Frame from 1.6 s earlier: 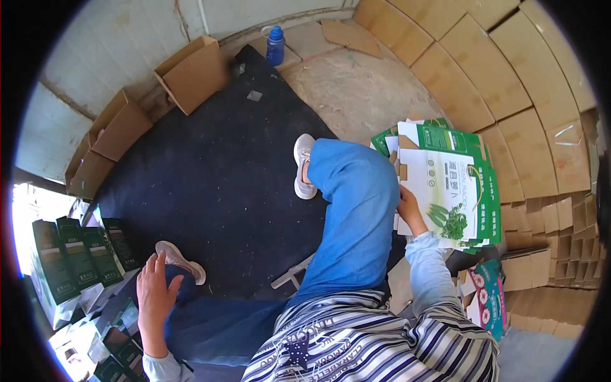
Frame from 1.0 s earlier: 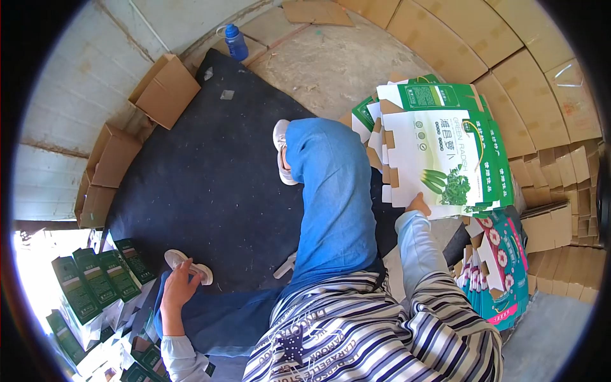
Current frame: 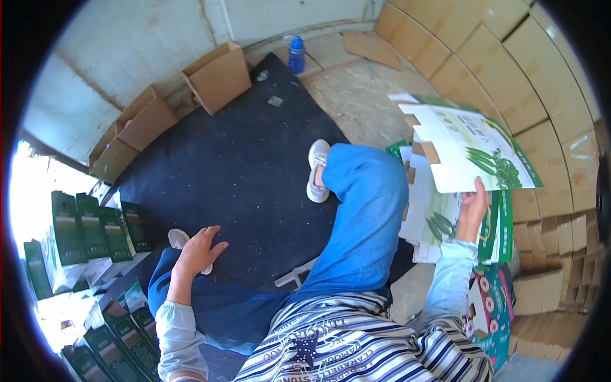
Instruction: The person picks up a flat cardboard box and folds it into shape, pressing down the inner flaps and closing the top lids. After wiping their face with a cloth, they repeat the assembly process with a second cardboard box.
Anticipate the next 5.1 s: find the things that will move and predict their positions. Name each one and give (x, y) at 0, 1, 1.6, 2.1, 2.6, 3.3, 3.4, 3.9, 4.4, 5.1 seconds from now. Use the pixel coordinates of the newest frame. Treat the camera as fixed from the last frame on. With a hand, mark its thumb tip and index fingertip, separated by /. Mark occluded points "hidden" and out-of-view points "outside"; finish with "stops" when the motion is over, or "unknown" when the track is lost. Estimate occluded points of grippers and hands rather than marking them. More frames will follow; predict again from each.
green and white printed cardboard box: (468, 143) (207, 223) (197, 226) (204, 215) (206, 198) (198, 192) (199, 192) (197, 197) (207, 188) (196, 230)
left hand: (225, 245)/(216, 227) (184, 207)/(191, 200) (175, 187)/(194, 188) (198, 188)/(198, 183) (196, 193)/(191, 186) (185, 210)/(187, 192) (187, 201)/(182, 182) (185, 205)/(185, 182) (193, 195)/(180, 162) (194, 204)/(203, 188)
right hand: (479, 178)/(479, 173) (295, 245)/(283, 255) (215, 220)/(218, 194) (212, 203)/(212, 186) (224, 170)/(226, 165) (233, 138)/(236, 140) (230, 142)/(233, 140) (227, 144)/(229, 145) (233, 135)/(235, 120) (223, 193)/(227, 170)

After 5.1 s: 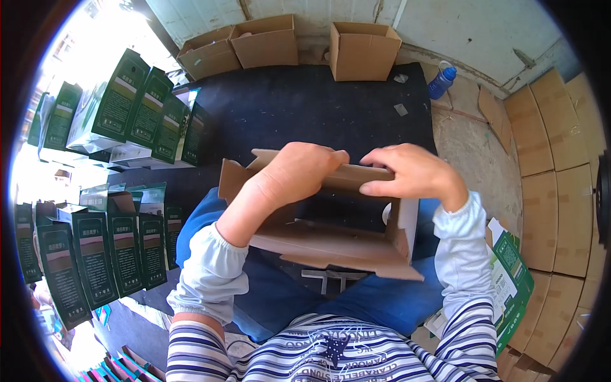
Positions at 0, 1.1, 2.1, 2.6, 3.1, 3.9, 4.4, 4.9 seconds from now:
green and white printed cardboard box: (325, 215) (356, 130) (369, 138) (363, 131) (361, 132) (371, 131) (367, 142) (354, 138)
left hand: (317, 173)/(339, 164) (307, 158)/(313, 120) (352, 166)/(349, 125) (358, 162)/(347, 137) (356, 163)/(352, 150) (358, 208)/(369, 185) (377, 217)/(368, 193) (332, 196)/(334, 189)
right hand: (367, 189)/(373, 164) (388, 138)/(387, 144) (373, 214)/(377, 201) (368, 207)/(376, 201) (365, 202)/(375, 196) (384, 74)/(393, 53) (391, 100)/(388, 97) (413, 117)/(419, 128)

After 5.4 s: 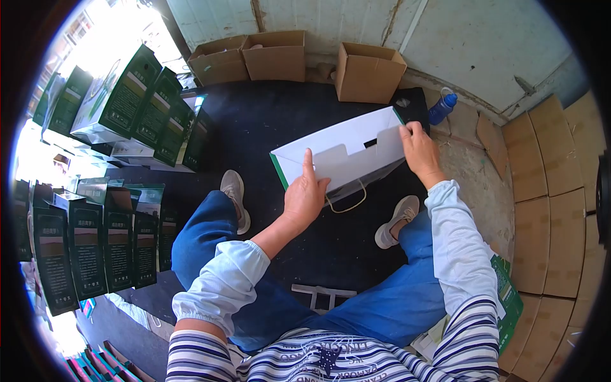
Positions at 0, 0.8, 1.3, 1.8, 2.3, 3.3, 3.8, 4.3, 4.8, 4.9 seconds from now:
green and white printed cardboard box: (342, 156) (345, 157) (346, 158) (341, 162) (353, 181) (330, 182) stops
left hand: (325, 183)/(303, 151) (334, 196)/(332, 170) (335, 194)/(334, 173) (263, 148)/(280, 162) (277, 166)/(289, 173) (263, 177)/(264, 176) (274, 172)/(271, 179) (279, 185)/(272, 175) stops
right hand: (397, 133)/(409, 127) (383, 172)/(375, 143) (381, 174)/(376, 151) (411, 127)/(409, 127) (425, 144)/(413, 147) (396, 169)/(392, 177) (381, 168)/(381, 167) (388, 178)/(390, 176) (391, 168)/(400, 135) (389, 166)/(398, 133)

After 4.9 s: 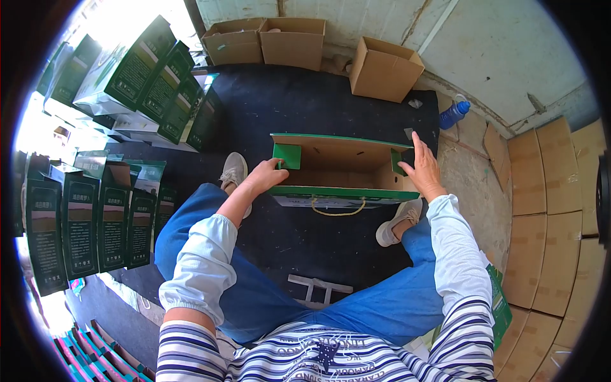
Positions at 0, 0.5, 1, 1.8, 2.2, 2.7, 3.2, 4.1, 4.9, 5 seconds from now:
left hand: (285, 173)/(281, 161) (275, 169)/(268, 167) (279, 169)/(270, 172) (288, 175)/(269, 168) (286, 169)/(271, 153) (287, 168)/(275, 143) (287, 173)/(284, 144) stops
right hand: (401, 165)/(414, 134) (383, 174)/(392, 151) (380, 178)/(384, 152) (379, 177)/(383, 152) (380, 178)/(383, 155) (410, 170)/(408, 176) (388, 181)/(402, 173) (395, 181)/(402, 178) (393, 172)/(402, 179) (393, 171)/(401, 180)

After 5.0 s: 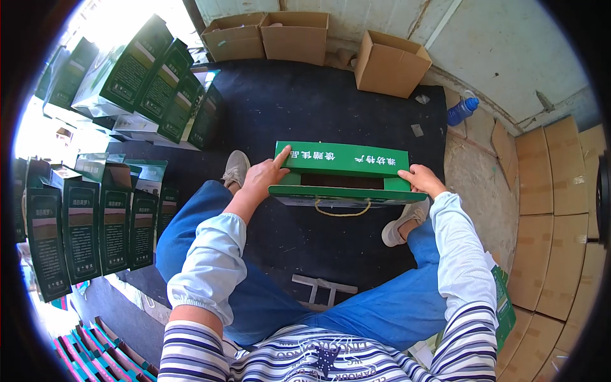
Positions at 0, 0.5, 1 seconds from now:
left hand: (286, 170)/(286, 144) (260, 183)/(254, 170) (283, 200)/(276, 182)
right hand: (400, 171)/(408, 180) (424, 192)/(423, 190) (394, 214)/(399, 200)

